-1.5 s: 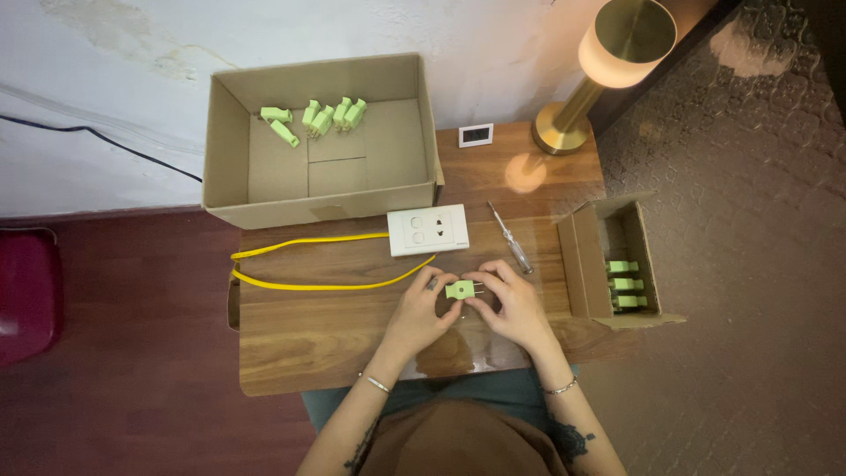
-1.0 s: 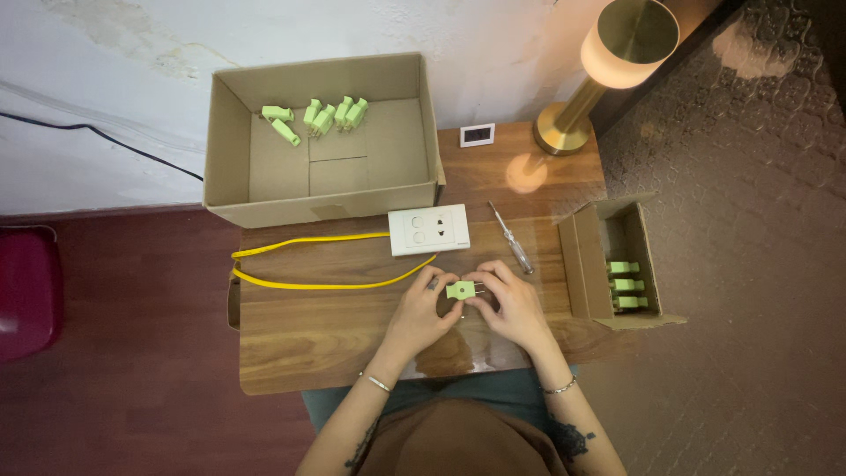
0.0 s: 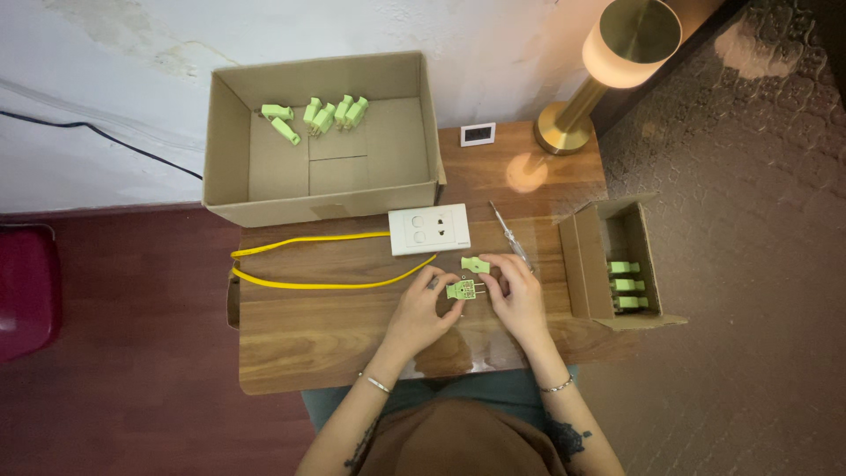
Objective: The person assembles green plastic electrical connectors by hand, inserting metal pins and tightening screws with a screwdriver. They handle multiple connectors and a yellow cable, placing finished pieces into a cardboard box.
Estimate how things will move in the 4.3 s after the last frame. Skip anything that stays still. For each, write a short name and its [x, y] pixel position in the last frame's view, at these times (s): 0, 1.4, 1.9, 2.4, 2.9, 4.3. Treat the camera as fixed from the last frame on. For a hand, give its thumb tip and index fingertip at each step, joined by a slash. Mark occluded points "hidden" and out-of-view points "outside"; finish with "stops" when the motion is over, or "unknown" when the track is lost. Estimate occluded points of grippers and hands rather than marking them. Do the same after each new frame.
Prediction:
right hand: [483, 275]/[481, 260] [487, 272]/[479, 265] [489, 273]/[482, 264] [490, 276]/[482, 268] [487, 284]/[482, 281] [491, 279]/[489, 277]

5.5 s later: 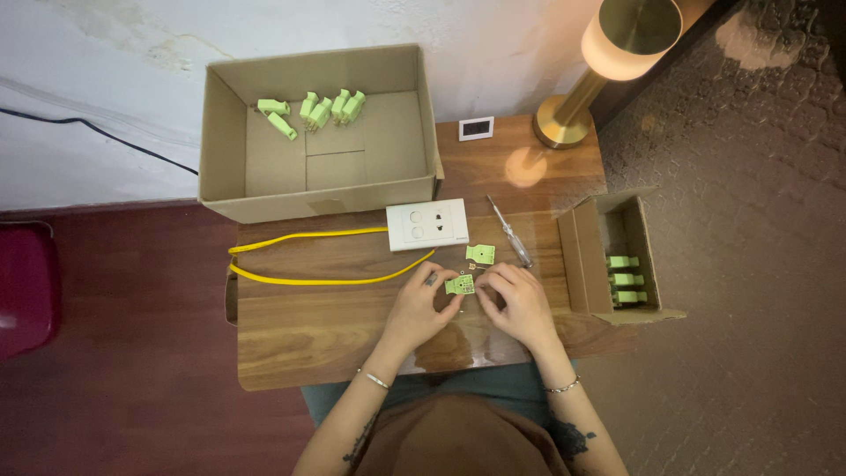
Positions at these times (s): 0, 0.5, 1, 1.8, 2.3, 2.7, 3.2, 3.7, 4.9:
left hand: [459, 299]/[457, 279] [458, 300]/[458, 279] [459, 299]/[458, 277] [425, 268]/[428, 263] [431, 287]/[435, 286] [438, 292]/[439, 291] stops

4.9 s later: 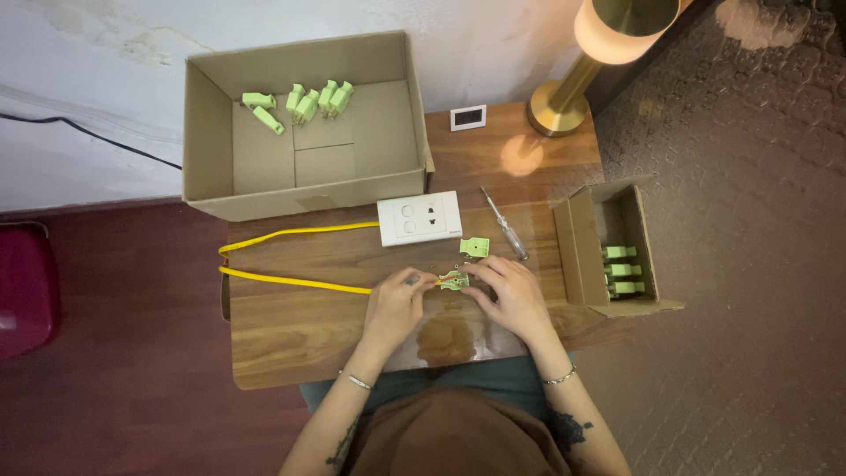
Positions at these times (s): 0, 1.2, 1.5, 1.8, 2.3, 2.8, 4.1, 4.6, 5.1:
right hand: [464, 291]/[463, 273] [470, 283]/[468, 268] [482, 273]/[480, 267] [483, 273]/[480, 269] [477, 282]/[473, 284] [478, 286]/[477, 292] [482, 273]/[473, 267] [483, 268]/[482, 266] [476, 275]/[474, 275]

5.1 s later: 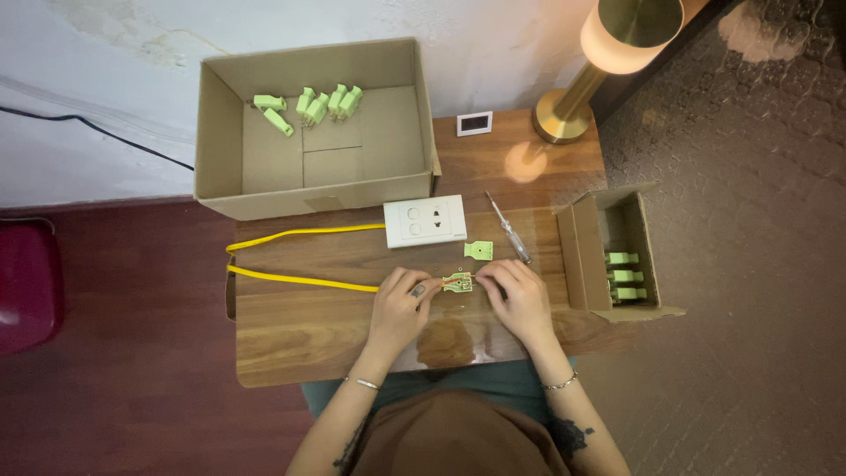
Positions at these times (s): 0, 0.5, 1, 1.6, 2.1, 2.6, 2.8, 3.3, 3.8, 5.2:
right hand: [480, 278]/[478, 278] [485, 279]/[477, 283] [480, 278]/[475, 279] [468, 284]/[467, 279] [468, 282]/[467, 277] [468, 285]/[467, 276] [468, 284]/[467, 277] [468, 284]/[467, 277] [471, 281]/[469, 275] [486, 258]/[487, 239]

